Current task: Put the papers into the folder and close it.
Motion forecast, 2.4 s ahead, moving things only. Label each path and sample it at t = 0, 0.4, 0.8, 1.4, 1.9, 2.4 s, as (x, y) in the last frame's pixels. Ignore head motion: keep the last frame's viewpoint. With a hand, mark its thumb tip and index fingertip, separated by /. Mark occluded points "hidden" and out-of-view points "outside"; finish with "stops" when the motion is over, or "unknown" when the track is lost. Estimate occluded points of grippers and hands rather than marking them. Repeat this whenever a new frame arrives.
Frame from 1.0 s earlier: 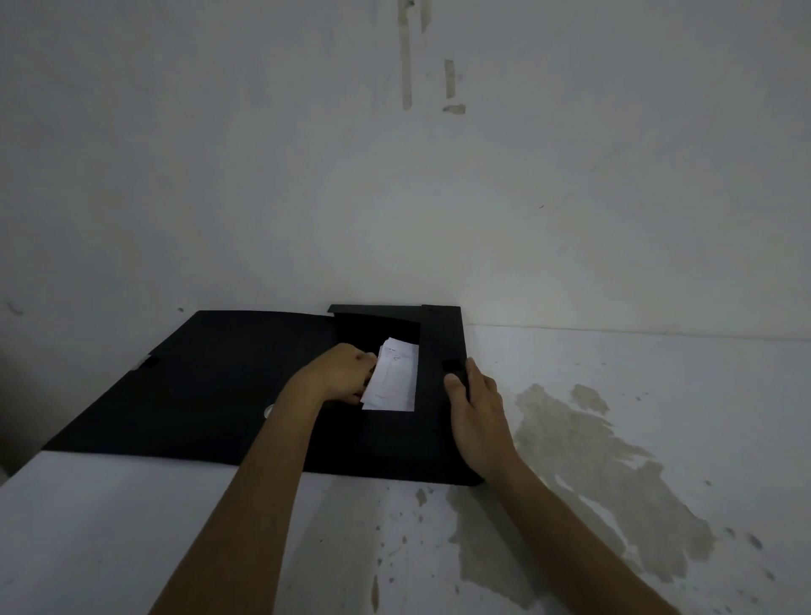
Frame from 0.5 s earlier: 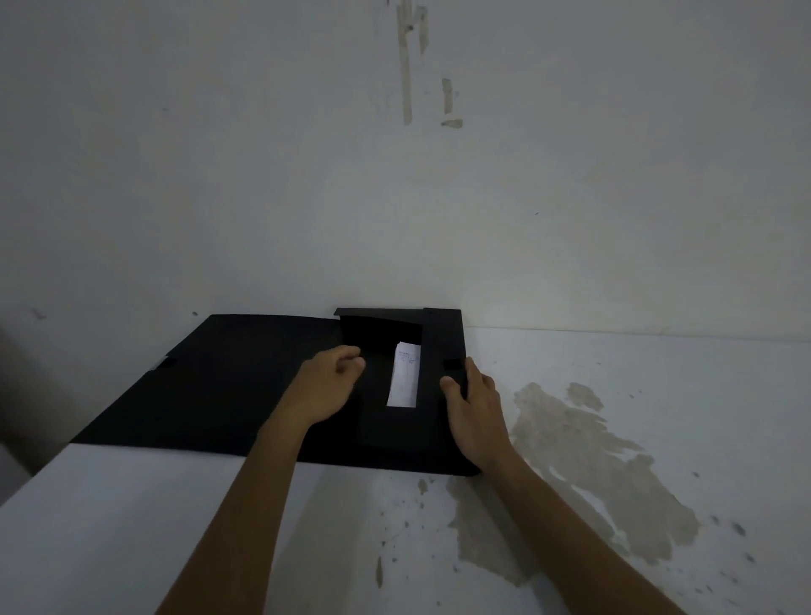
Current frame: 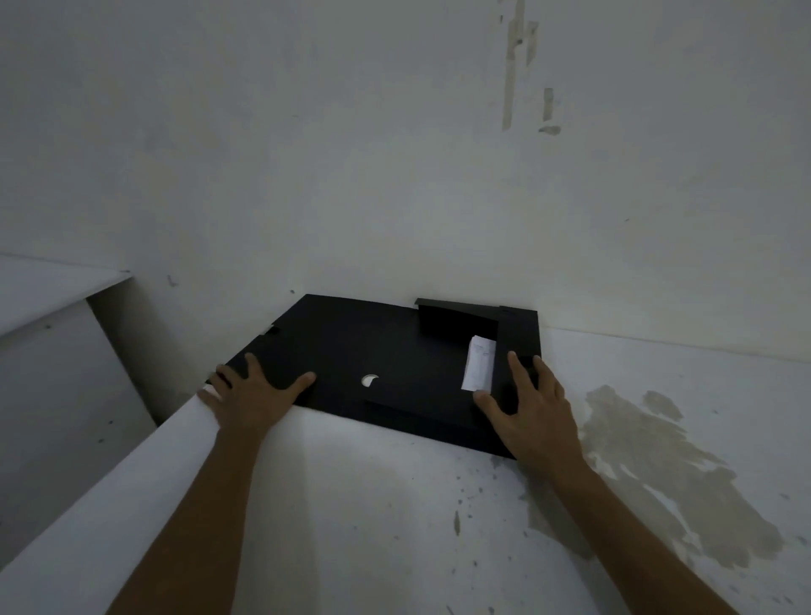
black box folder: (387, 365) (385, 366) (375, 358) (459, 352) (463, 369) (458, 368)
left hand: (310, 370)/(247, 354) (271, 364)/(219, 345) (238, 307)/(197, 282) (490, 357)/(486, 338) (505, 419)/(483, 388) (497, 416)/(467, 377)
right hand: (479, 390)/(517, 350) (475, 396)/(517, 359) (474, 396)/(514, 361) (517, 376)/(535, 362) (526, 392)/(534, 369) (518, 379)/(534, 354)

